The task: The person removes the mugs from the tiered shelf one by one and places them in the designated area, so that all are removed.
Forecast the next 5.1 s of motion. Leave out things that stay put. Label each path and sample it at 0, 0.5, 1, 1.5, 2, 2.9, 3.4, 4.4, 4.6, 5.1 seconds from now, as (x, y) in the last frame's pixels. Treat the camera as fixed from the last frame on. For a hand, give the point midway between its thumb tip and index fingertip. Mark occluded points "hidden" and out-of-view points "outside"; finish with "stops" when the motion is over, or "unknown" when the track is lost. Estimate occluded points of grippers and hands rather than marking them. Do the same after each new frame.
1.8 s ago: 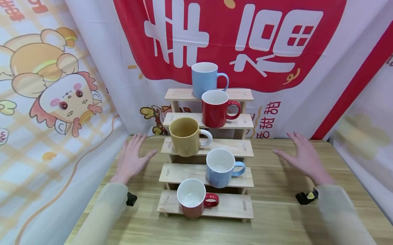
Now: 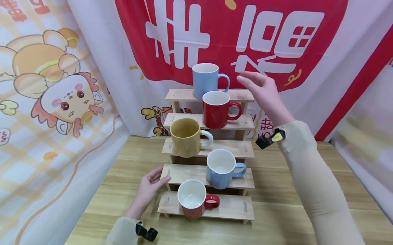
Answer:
light blue mug: (206, 80) (206, 80) (206, 79) (214, 73) (258, 65) (288, 111) (275, 136) (267, 147) stops
right hand: (237, 76) (218, 74) (216, 78) (224, 72) (273, 61) (298, 111) (283, 137) (269, 152) (267, 155) (271, 149)

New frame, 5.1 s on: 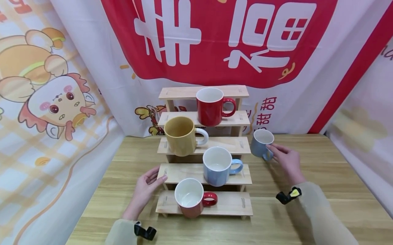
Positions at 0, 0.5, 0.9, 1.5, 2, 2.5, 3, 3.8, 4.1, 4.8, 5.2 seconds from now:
red mug: (210, 106) (210, 106) (210, 106) (210, 106) (210, 107) (210, 107) (212, 106) (229, 106) (243, 109) (285, 118) (295, 128)
right hand: (267, 144) (268, 138) (258, 110) (225, 100) (223, 99) (223, 99) (226, 100) (244, 102) (259, 105) (302, 118) (309, 130)

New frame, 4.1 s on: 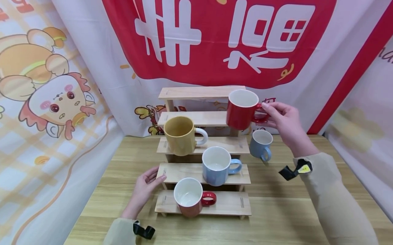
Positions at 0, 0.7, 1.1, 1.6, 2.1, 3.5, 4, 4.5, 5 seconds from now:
red mug: (242, 110) (283, 119) (293, 129) (286, 140) (283, 143) stops
right hand: (258, 106) (301, 119) (307, 130) (296, 142) (290, 144) (250, 121) (206, 132) (193, 129) (194, 132)

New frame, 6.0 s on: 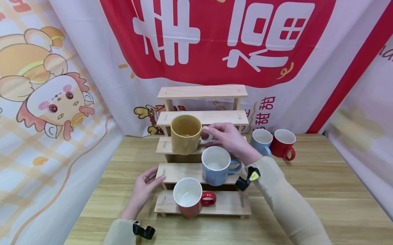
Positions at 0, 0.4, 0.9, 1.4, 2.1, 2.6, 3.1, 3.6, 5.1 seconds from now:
yellow mug with white handle: (186, 134) (198, 120) (245, 109) (292, 121) (319, 143) (316, 145) (309, 142) stops
right hand: (200, 131) (213, 118) (262, 111) (308, 126) (333, 150) (327, 151) (315, 148) (313, 148) (271, 131)

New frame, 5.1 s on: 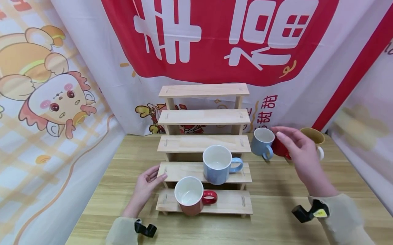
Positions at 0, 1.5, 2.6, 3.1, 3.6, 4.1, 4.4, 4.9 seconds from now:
light blue mug: (217, 164) (217, 164) (226, 162) (256, 145) (292, 132) (299, 138) (290, 150) (284, 161)
right hand: (273, 130) (229, 160) (241, 161) (273, 147) (310, 137) (314, 143) (305, 154) (296, 165)

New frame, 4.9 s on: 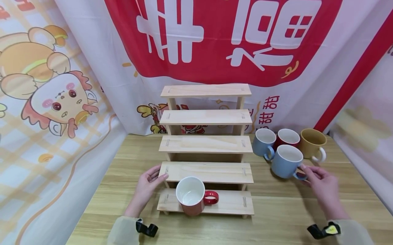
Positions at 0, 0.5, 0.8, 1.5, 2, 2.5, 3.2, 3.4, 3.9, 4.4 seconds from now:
right hand: (297, 166) (292, 171) (289, 173) (296, 164) (258, 166) (217, 189) (203, 194) (204, 194) (207, 195) (208, 196)

